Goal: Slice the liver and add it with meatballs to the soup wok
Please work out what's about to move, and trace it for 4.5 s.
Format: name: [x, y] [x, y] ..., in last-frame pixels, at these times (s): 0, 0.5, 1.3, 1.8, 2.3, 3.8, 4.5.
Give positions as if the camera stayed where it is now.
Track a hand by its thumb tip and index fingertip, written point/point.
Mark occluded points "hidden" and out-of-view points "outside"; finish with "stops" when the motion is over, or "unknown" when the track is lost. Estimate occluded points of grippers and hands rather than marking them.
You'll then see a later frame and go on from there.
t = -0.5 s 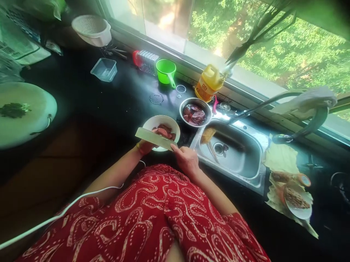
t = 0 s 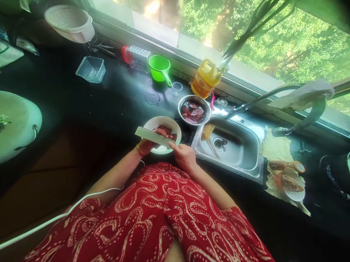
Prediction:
steel cleaver: [154, 137] [156, 134] [162, 128] [159, 137] [152, 132] [152, 130] [162, 128]
chunk of raw liver: hidden [152, 140] [159, 135] [156, 137] [153, 139] [154, 137] [157, 135]
right hand: [176, 149]/[169, 144] [177, 147]/[171, 142] [173, 142]/[169, 137] [176, 151]/[172, 145] [171, 146]/[166, 139] [169, 144]/[165, 138] [174, 144]/[169, 141]

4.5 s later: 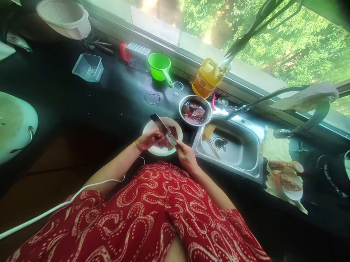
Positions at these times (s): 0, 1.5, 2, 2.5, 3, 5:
steel cleaver: [164, 130] [162, 130] [166, 123] [176, 122] [171, 148] [253, 173]
left hand: [160, 133]/[163, 130] [155, 124]/[166, 127] [157, 126]/[158, 125] [161, 134]/[162, 134] [171, 146]/[174, 144] [222, 112]/[221, 113]
right hand: [176, 146]/[170, 143] [171, 147]/[167, 143] [174, 142]/[169, 139] [180, 139]/[176, 138] [183, 147]/[181, 149] [257, 186]/[257, 182]

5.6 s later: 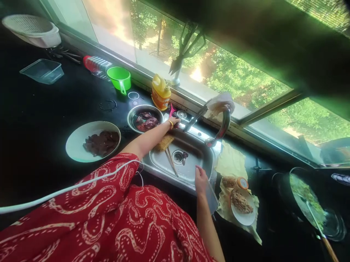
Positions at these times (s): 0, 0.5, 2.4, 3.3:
handful of small liver pieces: [177, 139] [190, 150] [166, 150] [161, 136]
left hand: [185, 121]/[182, 121] [185, 149]/[188, 148] [154, 129]/[155, 129] [160, 126]/[161, 127]
right hand: [197, 168]/[195, 166] [197, 147]/[192, 146] [166, 142]/[167, 145] [165, 130]/[160, 130]

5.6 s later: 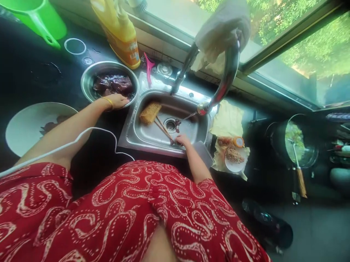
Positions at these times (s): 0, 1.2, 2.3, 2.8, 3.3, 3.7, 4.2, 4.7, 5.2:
handful of small liver pieces: hidden hidden [192, 126] [192, 126] [194, 123] [187, 114] [185, 113] [182, 117] [165, 128]
right hand: [174, 140]/[176, 138] [192, 119]/[186, 120] [197, 120]/[194, 120] [197, 121]/[195, 120] [201, 119]/[198, 116] [189, 108]/[186, 104] [208, 116]/[202, 108] [190, 117]/[187, 112] [181, 126]/[180, 121]

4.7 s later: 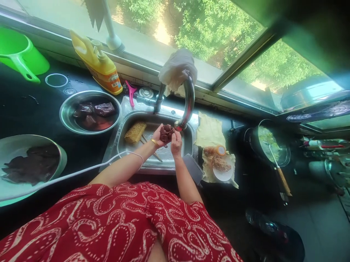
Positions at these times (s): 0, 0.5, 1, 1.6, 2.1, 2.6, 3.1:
steel bowl of liver chunks: [90, 112] [90, 112] [90, 112] [90, 112] [90, 112] [94, 114] [113, 117]
handful of small liver pieces: [166, 134] [151, 147] [139, 155] [42, 169] hidden hidden hidden
left hand: [163, 125]/[169, 127] [151, 137]/[155, 140] [138, 143]/[140, 148] [39, 153]/[42, 153] [101, 123]/[98, 118] [80, 120]/[78, 118] unknown
right hand: [173, 134]/[171, 129] [167, 142]/[166, 138] [140, 149]/[140, 141] [158, 148]/[157, 147] [162, 150]/[161, 149] [148, 143]/[146, 142] [115, 124]/[125, 111]

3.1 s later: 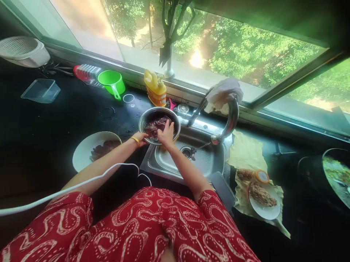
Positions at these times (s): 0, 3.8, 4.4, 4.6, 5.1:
steel bowl of liver chunks: [159, 125] hidden [192, 151] stops
right hand: [159, 130]/[167, 121] [222, 260]/[220, 253] [236, 232]/[232, 224] [241, 233]/[236, 224] [238, 225]/[232, 217]

